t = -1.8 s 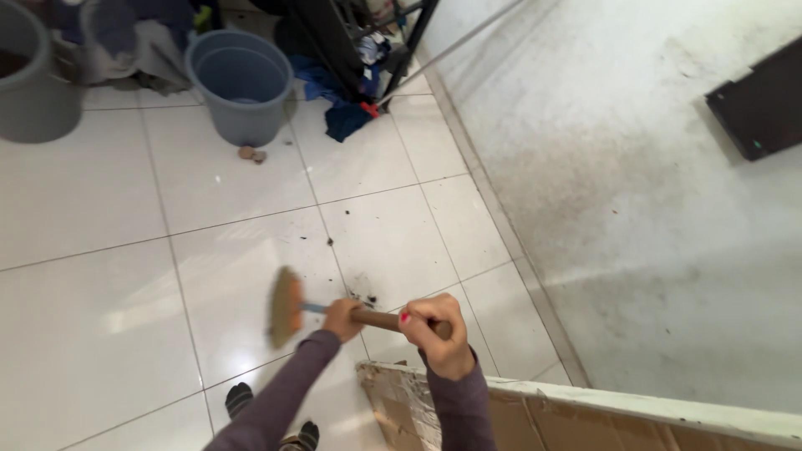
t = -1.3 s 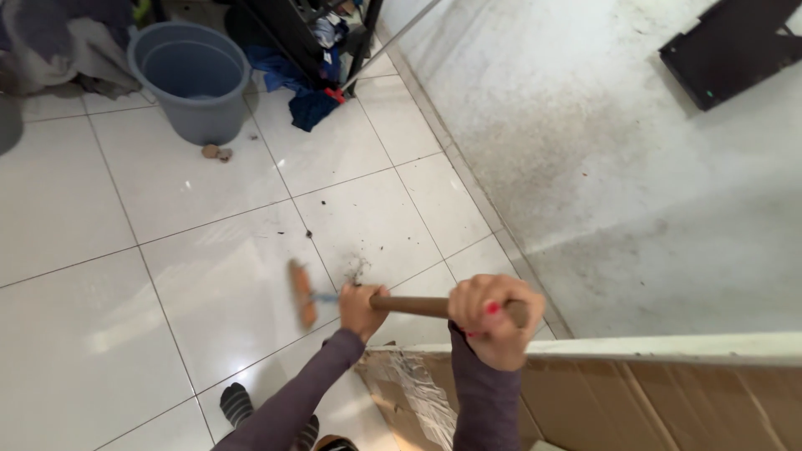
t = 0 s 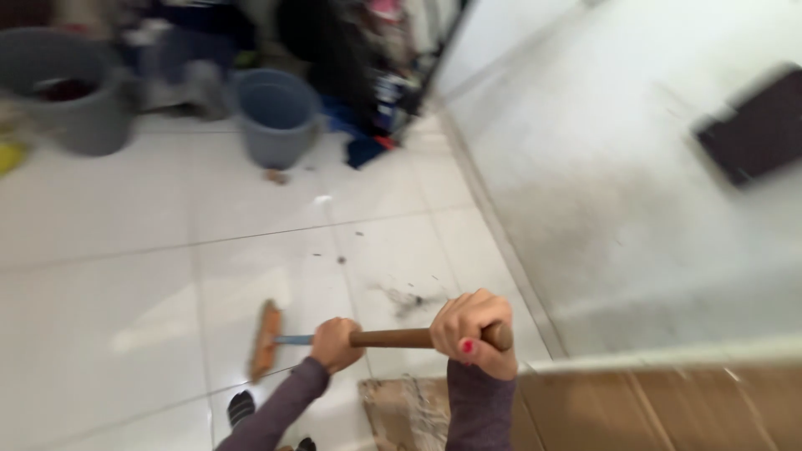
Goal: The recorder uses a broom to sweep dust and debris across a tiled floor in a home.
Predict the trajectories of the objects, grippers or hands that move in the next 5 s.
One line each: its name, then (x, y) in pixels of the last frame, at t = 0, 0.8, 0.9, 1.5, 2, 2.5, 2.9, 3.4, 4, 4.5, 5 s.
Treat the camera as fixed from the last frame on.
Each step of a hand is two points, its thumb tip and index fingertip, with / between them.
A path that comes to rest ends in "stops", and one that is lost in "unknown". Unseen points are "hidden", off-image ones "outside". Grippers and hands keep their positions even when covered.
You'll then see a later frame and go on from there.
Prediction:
broom with wooden handle and orange head: (361, 338) (310, 359) (304, 345) outside (120, 317) outside (137, 270) (176, 203) (56, 167) (168, 125) (163, 132)
left hand: (352, 340)/(348, 345) (345, 344)/(342, 344) (341, 336)/(340, 330) (32, 404)/(26, 398) (222, 321)/(220, 319) (62, 339)/(54, 333) (189, 297)/(186, 290) (219, 238)/(223, 232) (113, 218)/(110, 215) (225, 182)/(217, 187) (192, 181)/(191, 178)
right hand: (451, 340)/(474, 354) (285, 392)/(303, 399) (243, 395)/(254, 401) outside outside outside (63, 235)/(88, 238) (72, 143)/(110, 145) (23, 99)/(35, 107) (50, 46)/(75, 44) (187, 85)/(195, 100)

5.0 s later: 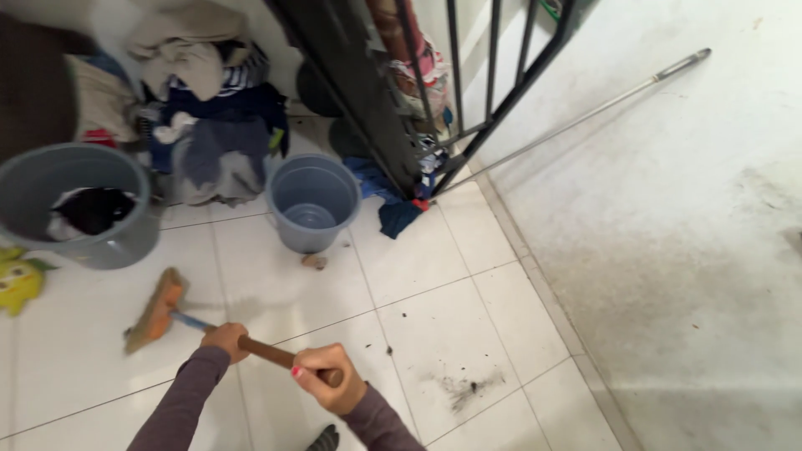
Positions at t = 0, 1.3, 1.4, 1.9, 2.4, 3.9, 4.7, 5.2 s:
broom with wooden handle and orange head: (244, 343) (449, 285) (465, 303) (497, 262) (508, 294) (586, 241) (622, 221) (593, 227)
left hand: (259, 347)/(256, 342) (426, 311)/(427, 307) (445, 332)/(444, 330) (469, 292)/(468, 289) (474, 323)/(475, 320) (546, 271)/(545, 268) (578, 255)/(578, 254) (552, 252)/(552, 250)
right hand: (308, 367)/(316, 379) (495, 273)/(498, 282) (500, 275)/(506, 283) (559, 242)/(575, 262) (582, 284)/(587, 297) (668, 227)/(672, 242) (705, 191)/(705, 204) (662, 221)/(659, 223)

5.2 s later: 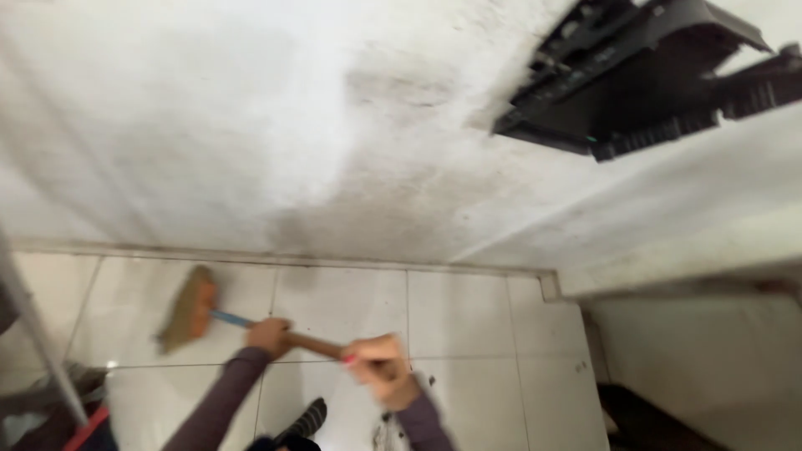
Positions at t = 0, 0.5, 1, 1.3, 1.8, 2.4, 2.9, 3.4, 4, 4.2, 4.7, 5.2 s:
broom with wooden handle and orange head: (288, 337) (433, 318) (406, 286) (451, 298) (486, 383) (472, 390) outside outside outside outside outside outside
left hand: (290, 345)/(288, 335) (440, 329)/(433, 332) (397, 310)/(396, 311) (436, 318)/(431, 318) (454, 410)/(451, 408) (433, 407)/(430, 403) outside outside outside outside outside outside
right hand: (351, 364)/(352, 373) (430, 342)/(456, 344) (537, 273)/(529, 285) (536, 291)/(520, 307) outside (553, 403)/(534, 434) outside outside outside outside outside outside

